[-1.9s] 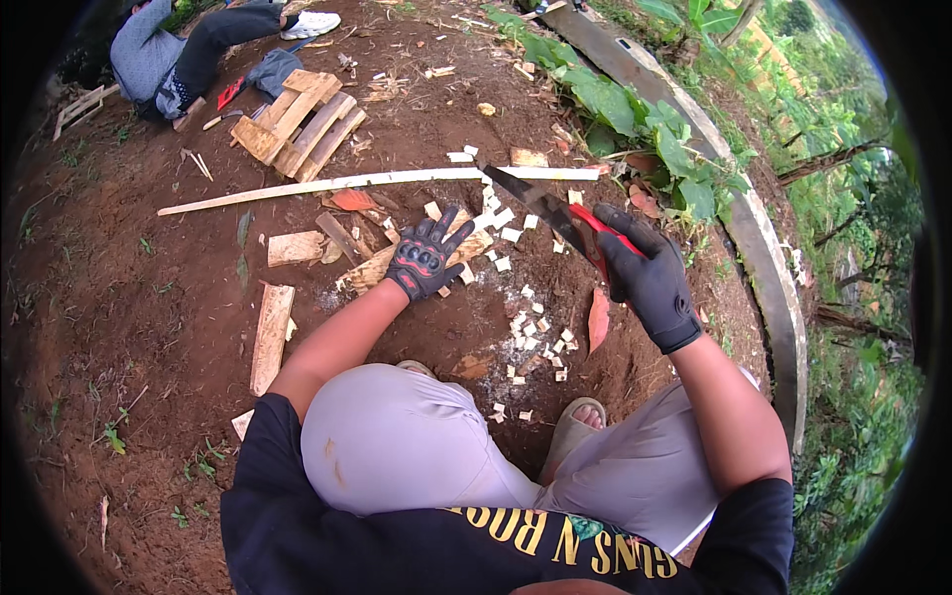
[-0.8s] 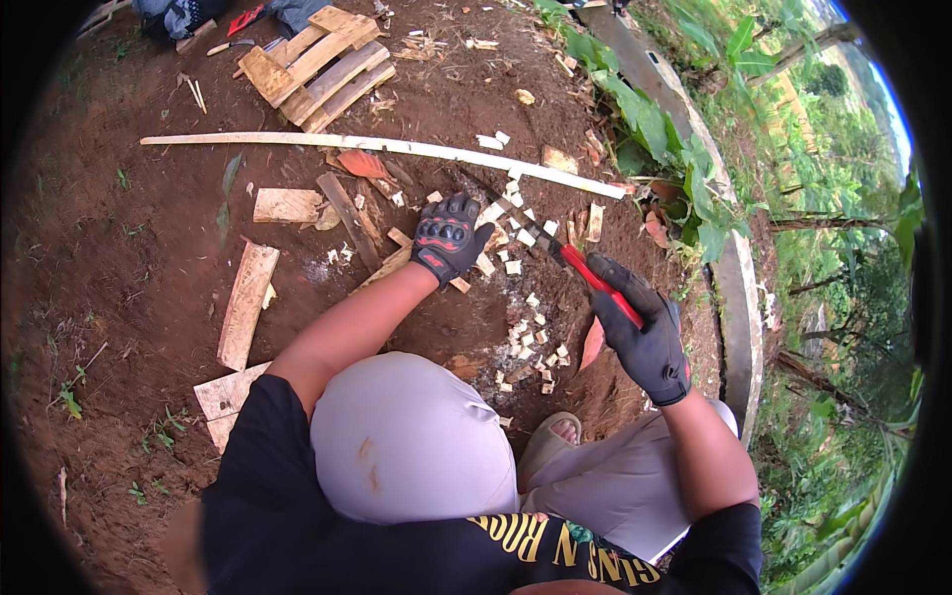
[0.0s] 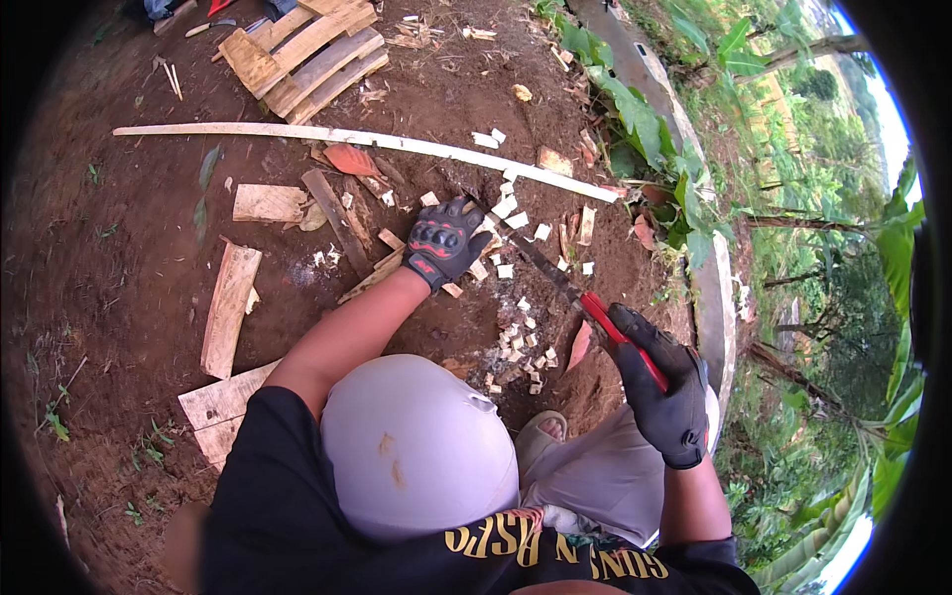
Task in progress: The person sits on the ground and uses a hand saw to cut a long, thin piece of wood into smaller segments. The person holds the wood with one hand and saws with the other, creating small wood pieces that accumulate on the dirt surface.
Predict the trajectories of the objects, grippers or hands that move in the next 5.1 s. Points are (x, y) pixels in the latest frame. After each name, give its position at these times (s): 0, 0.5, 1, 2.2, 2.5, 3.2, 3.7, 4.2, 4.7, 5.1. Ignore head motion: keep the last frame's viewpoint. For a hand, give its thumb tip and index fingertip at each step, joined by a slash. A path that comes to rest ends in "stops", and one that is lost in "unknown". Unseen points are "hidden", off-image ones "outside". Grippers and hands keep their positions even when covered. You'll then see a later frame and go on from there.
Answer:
hand saw with red handle: (568, 287) (576, 284) (559, 280) (551, 267) (591, 314) (602, 322) (597, 331) (600, 306) (574, 302) (578, 296)
right hand: (622, 354)/(620, 319) (632, 353)/(630, 318) (613, 350)/(608, 316) (585, 325)/(584, 291) (620, 367)/(620, 324) (636, 387)/(636, 347) (620, 384)/(618, 344) (614, 373)/(614, 332) (602, 363)/(604, 327) (606, 364)/(604, 329)

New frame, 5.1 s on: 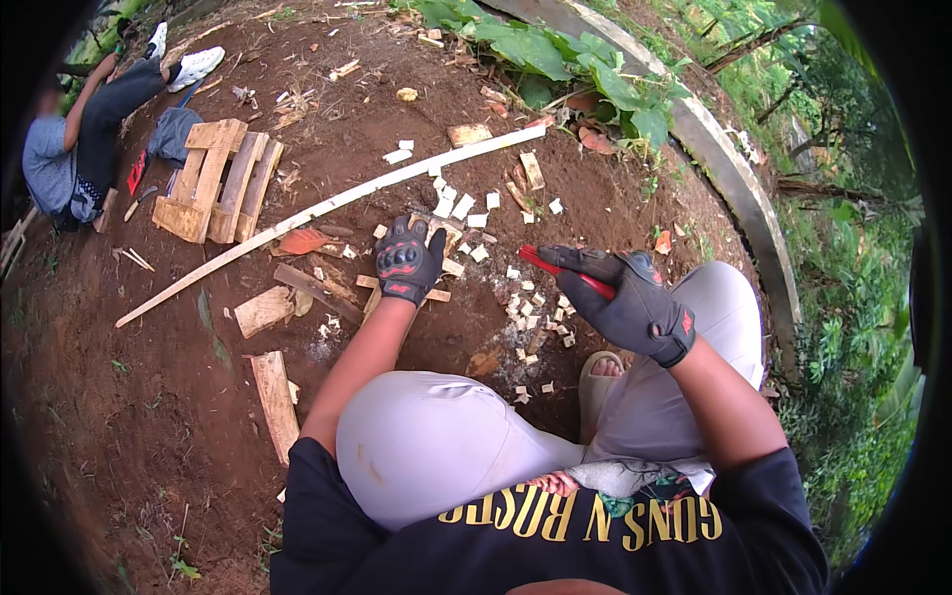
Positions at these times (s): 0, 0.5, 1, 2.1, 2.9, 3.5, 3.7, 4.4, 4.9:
hand saw with red handle: (513, 248) (505, 254) (507, 261) (510, 251) (515, 218) (542, 222) (547, 222) (544, 219) (535, 214)
short thin pale wood strip: (436, 222) (434, 224) (430, 225) (431, 229) (417, 244) (419, 232) (420, 228) (418, 238) (421, 228)
left hand: (439, 235)/(418, 231) (440, 235)/(421, 229) (435, 234)/(416, 228) (437, 234)/(419, 227) (422, 260)/(390, 243) (422, 254)/(397, 244) (420, 249)/(390, 234) (381, 263)/(356, 256) (392, 220)/(375, 234)
right hand: (576, 295)/(557, 262) (576, 301)/(557, 271) (567, 307)/(552, 274) (564, 287)/(546, 255) (560, 221)/(538, 208) (585, 228)/(566, 208) (594, 229)/(573, 208) (583, 225)/(564, 207) (572, 223)/(550, 201)

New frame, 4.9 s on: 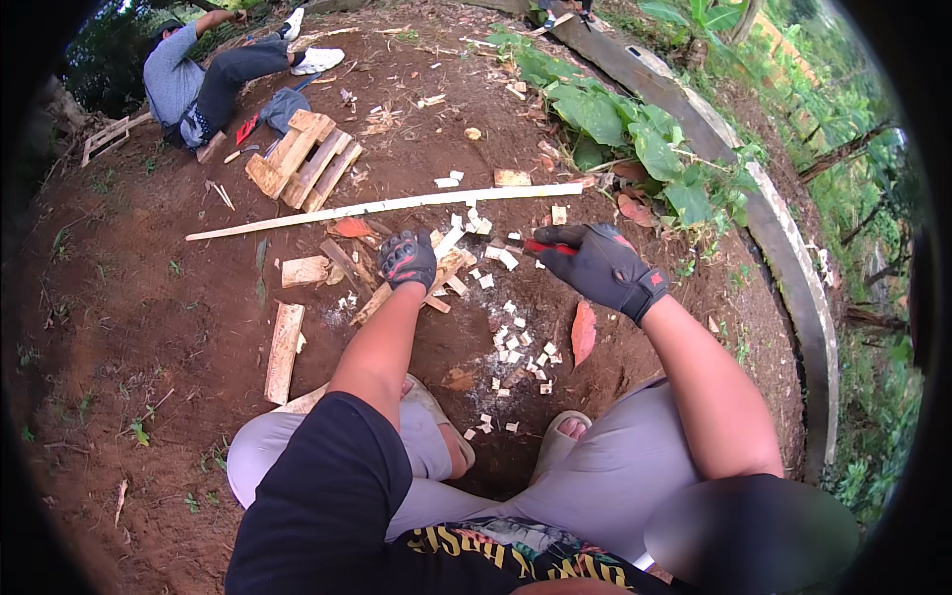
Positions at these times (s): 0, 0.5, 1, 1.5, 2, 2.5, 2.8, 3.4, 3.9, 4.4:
hand saw with red handle: (518, 245) (520, 243) (460, 225) (501, 273) (496, 260) (477, 256) (466, 246) (500, 268) (500, 273) (488, 268)
left hand: (427, 232)/(413, 241) (422, 239)/(416, 248) (433, 239)/(428, 248) (432, 243)/(428, 248) (433, 243)/(429, 247) (433, 242)/(430, 247) (431, 246)/(428, 251) (435, 241)/(432, 245) (430, 245)/(429, 251) (429, 244)/(428, 251)
right hand: (545, 259)/(539, 240) (570, 263)/(566, 245) (499, 257)/(502, 234) (553, 322)/(546, 294) (545, 301)/(538, 274) (522, 297)/(510, 262) (512, 278)/(506, 255) (540, 300)/(535, 276) (542, 308)/(537, 282) (535, 305)/(522, 274)

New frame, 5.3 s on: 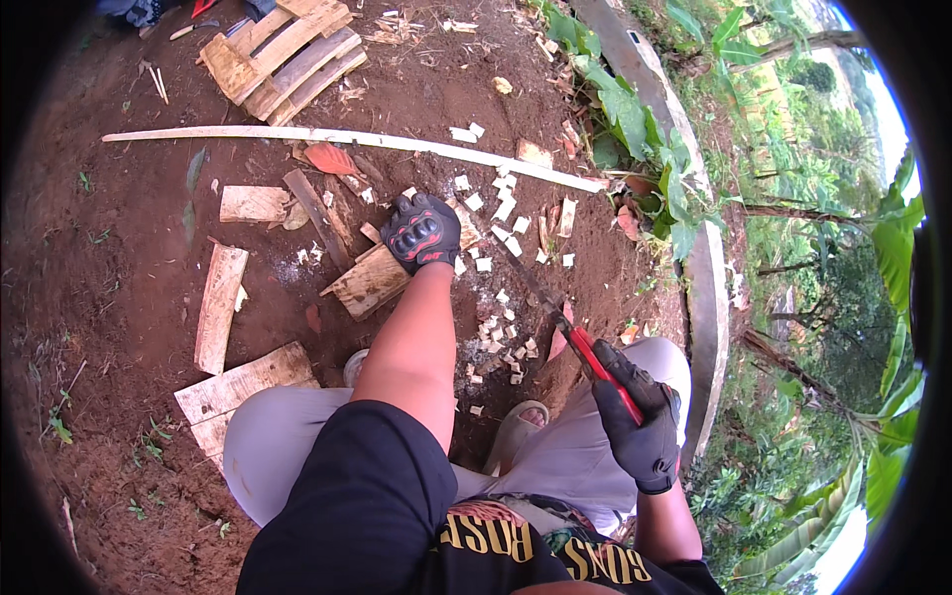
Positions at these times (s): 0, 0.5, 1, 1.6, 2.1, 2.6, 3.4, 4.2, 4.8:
hand saw with red handle: (556, 314) (554, 313) (548, 304) (526, 266) (511, 273) (544, 240) (558, 248) (559, 247) (552, 249)
left hand: (433, 201)/(419, 203) (430, 199)/(422, 206) (430, 198)/(420, 202) (437, 197)/(426, 202) (434, 198)/(422, 205) (426, 197)/(414, 202) (429, 180)/(409, 179) (432, 180)/(418, 183) (426, 177)/(405, 193)
right hand: (599, 389)/(601, 351) (601, 384)/(598, 343) (597, 367)/(594, 328) (568, 331)/(562, 295) (543, 330)/(539, 293) (589, 259)/(575, 235) (593, 262)/(580, 238) (592, 257)/(579, 236) (584, 266)/(574, 241)

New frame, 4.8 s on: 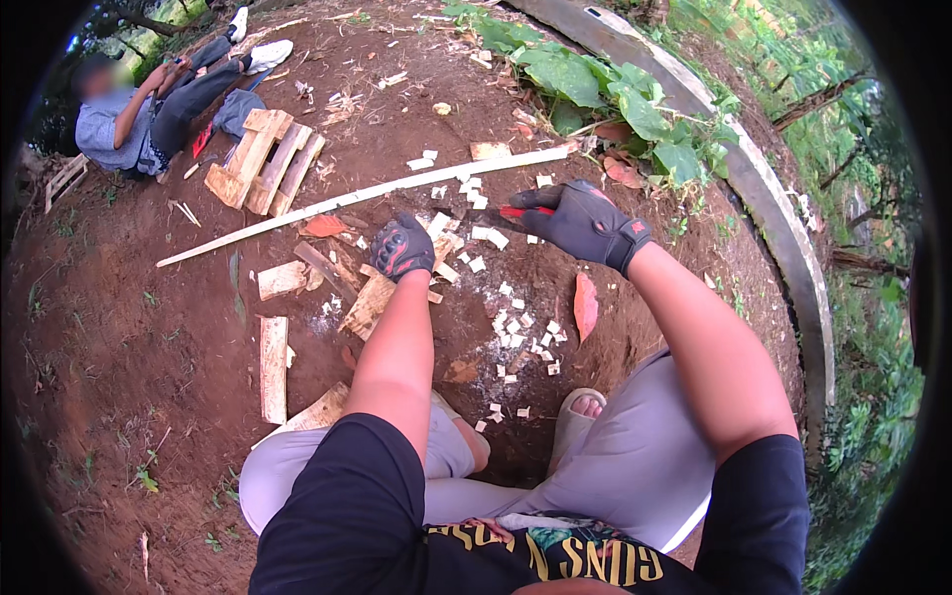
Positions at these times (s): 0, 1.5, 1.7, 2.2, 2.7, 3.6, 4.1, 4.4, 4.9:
hand saw with red handle: (491, 219) (455, 236) (474, 248) (488, 252) (487, 259) (454, 243) (440, 240) (444, 246) (461, 255)
left hand: (403, 213)/(398, 234) (419, 223)/(419, 234) (418, 223)/(418, 233) (414, 226)/(413, 237) (417, 226)/(415, 235) (419, 224)/(419, 234) (414, 217)/(412, 228) stops
right hand: (525, 220)/(517, 204) (517, 275)/(507, 240) (530, 288)/(521, 249) (546, 292)/(541, 265) (551, 301)/(536, 264) (493, 280)/(488, 252) (479, 284)/(466, 249) (481, 294)/(470, 258) (498, 300)/(494, 262)

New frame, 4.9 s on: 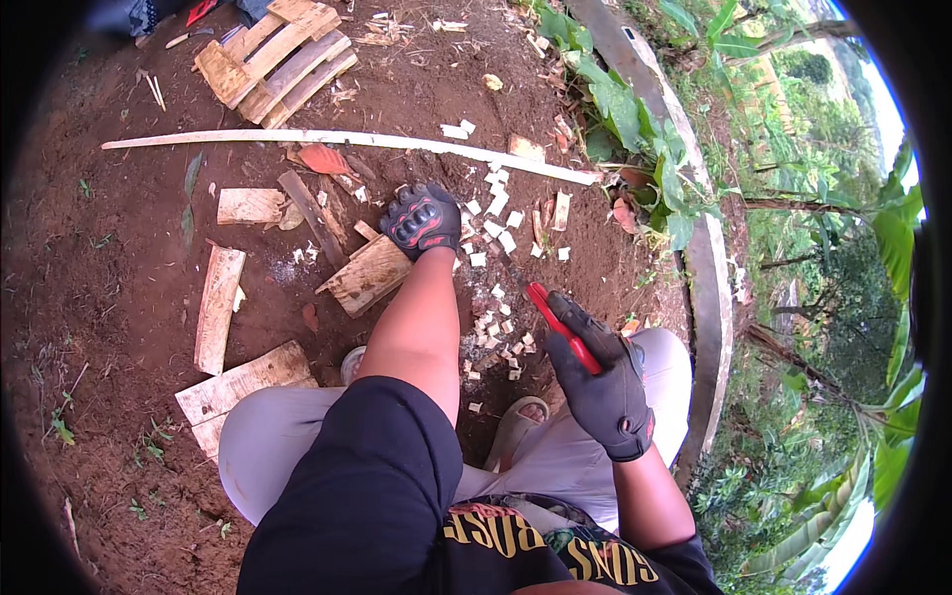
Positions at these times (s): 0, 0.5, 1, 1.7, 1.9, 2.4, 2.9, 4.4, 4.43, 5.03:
hand saw with red handle: (525, 278) (532, 271) (535, 286) (490, 307) (533, 285) (608, 245) (578, 264) (627, 332) stops
left hand: (430, 184)/(421, 193) (441, 183)/(428, 189) (434, 185)/(425, 194) (434, 184)/(423, 196) (433, 184)/(421, 192) (429, 185)/(419, 195) (440, 175)/(424, 174) (654, 217)/(628, 205) (658, 215)/(629, 205) (603, 211)/(594, 216)
right hand: (553, 338)/(555, 297) (563, 339)/(561, 298) (563, 356)/(561, 317) (538, 357)/(536, 319) (554, 346)/(557, 314) (638, 318)/(646, 269) (536, 336)/(534, 313) (633, 256)/(623, 258) (635, 257)/(625, 259) (626, 282)/(621, 271)

